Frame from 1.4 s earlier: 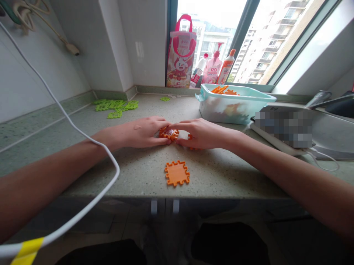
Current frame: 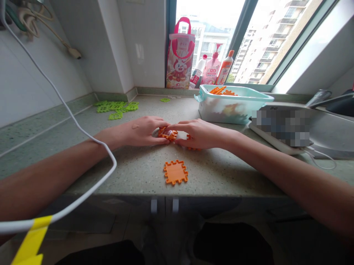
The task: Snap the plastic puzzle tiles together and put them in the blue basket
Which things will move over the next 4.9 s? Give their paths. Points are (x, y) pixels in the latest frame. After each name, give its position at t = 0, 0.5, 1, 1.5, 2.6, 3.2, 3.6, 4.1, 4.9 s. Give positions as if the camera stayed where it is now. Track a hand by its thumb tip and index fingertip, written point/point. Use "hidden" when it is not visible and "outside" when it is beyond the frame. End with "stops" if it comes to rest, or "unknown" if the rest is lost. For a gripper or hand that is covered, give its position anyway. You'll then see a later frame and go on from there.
orange puzzle tile stack: (168, 135) (168, 135) (169, 134) (169, 130) (176, 118) (212, 87) (232, 83) hidden hidden
orange puzzle tile with picture: hidden hidden hidden hidden hidden (171, 124) (171, 124) (171, 124) (159, 128)
left hand: (169, 142)/(170, 136) (170, 142)/(169, 136) (169, 142)/(174, 128) (169, 138)/(174, 120) (168, 136)/(173, 111) (167, 134)/(172, 116) (167, 133)/(171, 116) (169, 136)/(173, 123) (163, 133)/(162, 127)
right hand: (178, 141)/(165, 133) (178, 141)/(165, 133) (175, 142)/(165, 134) (175, 138)/(165, 128) (184, 121)/(177, 114) (211, 90)/(209, 81) (226, 80)/(229, 73) (191, 109)/(186, 105) (183, 131)/(181, 128)

